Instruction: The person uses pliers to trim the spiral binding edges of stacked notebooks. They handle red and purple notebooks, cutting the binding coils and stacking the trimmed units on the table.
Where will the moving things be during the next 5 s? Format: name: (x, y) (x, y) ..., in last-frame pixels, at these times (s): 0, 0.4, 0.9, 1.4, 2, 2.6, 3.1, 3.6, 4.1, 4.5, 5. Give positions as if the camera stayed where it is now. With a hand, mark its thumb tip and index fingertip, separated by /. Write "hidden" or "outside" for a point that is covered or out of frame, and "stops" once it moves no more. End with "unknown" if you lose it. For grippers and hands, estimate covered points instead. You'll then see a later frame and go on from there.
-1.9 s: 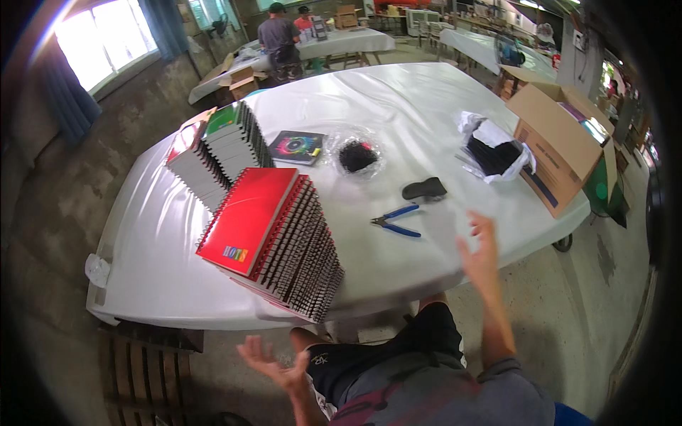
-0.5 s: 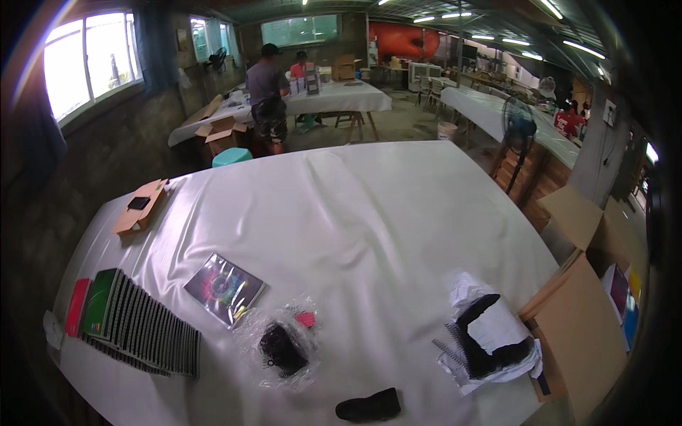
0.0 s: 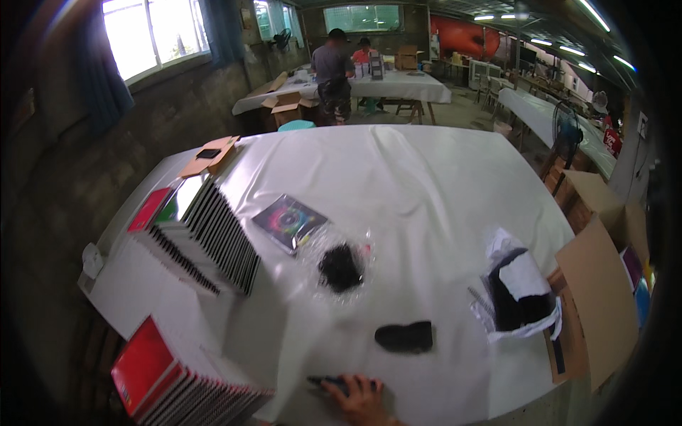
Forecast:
blue-handled cutting pliers: (329, 382) (353, 406) (345, 379) outside outside outside outside outside outside outside outside
left hand: (370, 405)/(363, 394) outside outside (122, 418)/(106, 374) (124, 400)/(139, 372) (133, 396)/(143, 372) stops
right hand: (332, 396)/(326, 381) (350, 414)/(343, 388) (356, 383)/(353, 361) outside outside outside outside/(203, 424) outside outside outside outside

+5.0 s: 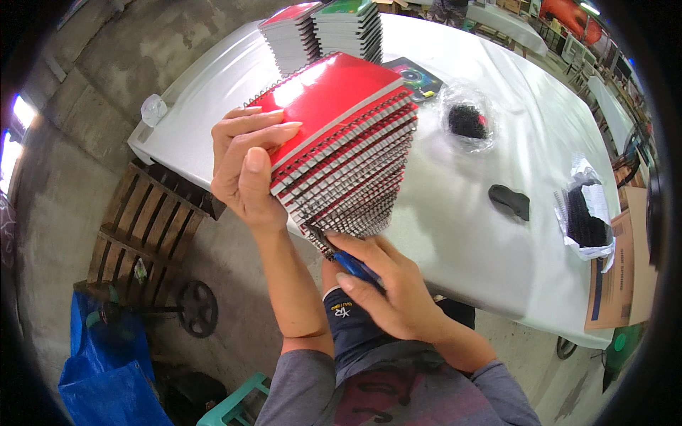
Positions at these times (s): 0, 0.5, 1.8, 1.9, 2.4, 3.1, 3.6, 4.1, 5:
blue-handled cutting pliers: (344, 257) (320, 250) (346, 262) (347, 262) (378, 256) (354, 286) hidden (515, 256) (515, 256)
left hand: (260, 154)/(284, 123) (225, 154)/(229, 131) (230, 153)/(251, 137) (231, 153)/(251, 130) (237, 147)/(266, 123) (243, 149)/(269, 136) (233, 151)/(265, 126) (457, 312)/(458, 276) (455, 255)/(453, 243)
right hand: (342, 285)/(332, 236) (318, 281)/(305, 245) (341, 291)/(326, 258) (339, 291)/(327, 259) (338, 293)/(324, 266) (355, 307)/(341, 280) unknown

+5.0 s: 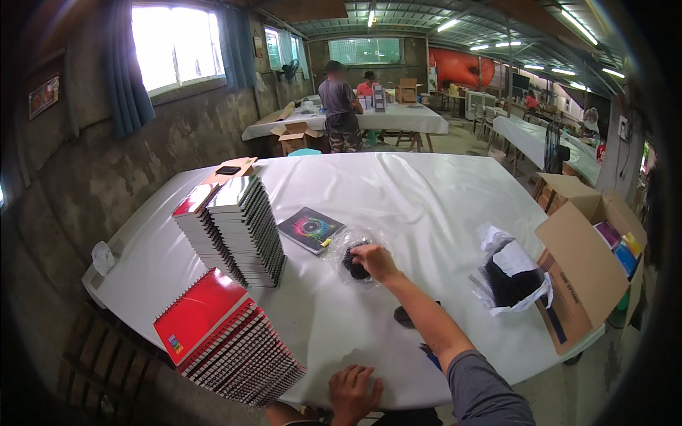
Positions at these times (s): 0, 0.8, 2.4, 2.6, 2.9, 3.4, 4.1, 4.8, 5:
left hand: (376, 378)/(370, 370) (375, 382)/(370, 376) (376, 403)/(373, 392) (380, 401)/(376, 390) (376, 402)/(373, 392) (379, 403)/(375, 394) (378, 393)/(379, 386) (374, 394)/(375, 388) (378, 404)/(377, 394)

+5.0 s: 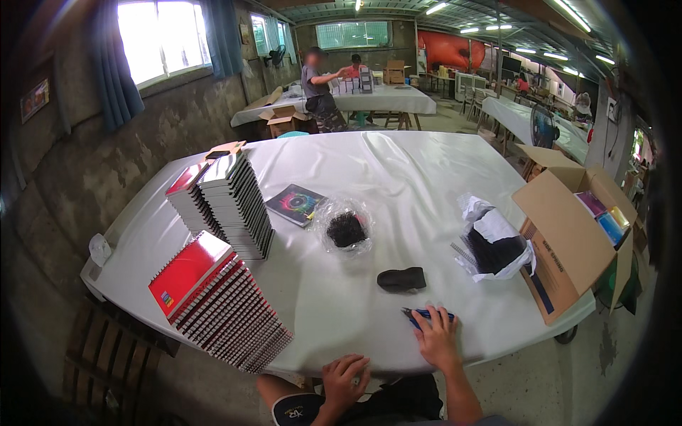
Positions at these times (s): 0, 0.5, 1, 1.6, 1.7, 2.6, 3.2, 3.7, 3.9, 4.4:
blue-handled cutting pliers: (422, 317) (417, 321) (417, 321) (417, 321) (417, 321) (263, 361) (255, 360) (253, 365) (253, 363) (249, 370)
left hand: (366, 370)/(364, 359) (361, 311)/(335, 295) (426, 329)/(404, 297) (427, 332)/(419, 303) (408, 369)/(411, 353) (148, 342)/(128, 292) (172, 295)/(187, 277) stops
right hand: (415, 332)/(415, 314) (428, 294)/(445, 262) (427, 263)/(420, 254) (369, 234)/(349, 219) (389, 275)/(382, 251) (272, 379)/(251, 359) (262, 377)/(243, 354) (258, 378)/(248, 351) (261, 380)/(245, 355) (254, 390)/(245, 369)

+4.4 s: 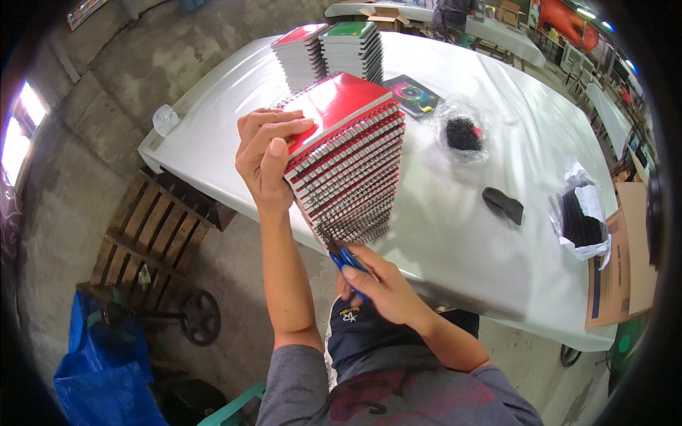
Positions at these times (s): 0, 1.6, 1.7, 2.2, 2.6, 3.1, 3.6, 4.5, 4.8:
blue-handled cutting pliers: (343, 256) (358, 259) (359, 260) (353, 258) (356, 261) (350, 266) (358, 261) (353, 263) (354, 268)
right hand: (341, 282)/(332, 254) (350, 278)/(351, 242) (351, 279)/(352, 243) (349, 275)/(346, 241) (350, 279)/(350, 244) (344, 280)/(343, 246) (353, 279)/(353, 245) (350, 281)/(351, 248) (350, 284)/(350, 255)

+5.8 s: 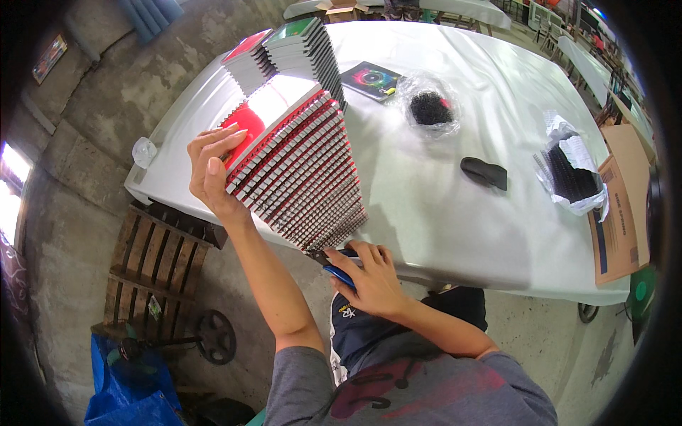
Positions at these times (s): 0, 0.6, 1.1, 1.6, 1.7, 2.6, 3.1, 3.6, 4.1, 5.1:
left hand: (215, 159)/(240, 131) (214, 158)/(241, 131) (213, 159)/(240, 132) (213, 156)/(240, 130) (213, 156)/(239, 130) (209, 153)/(234, 124) (209, 152)/(231, 124) (208, 152)/(230, 124) (206, 149)/(227, 122) (210, 151)/(233, 124)

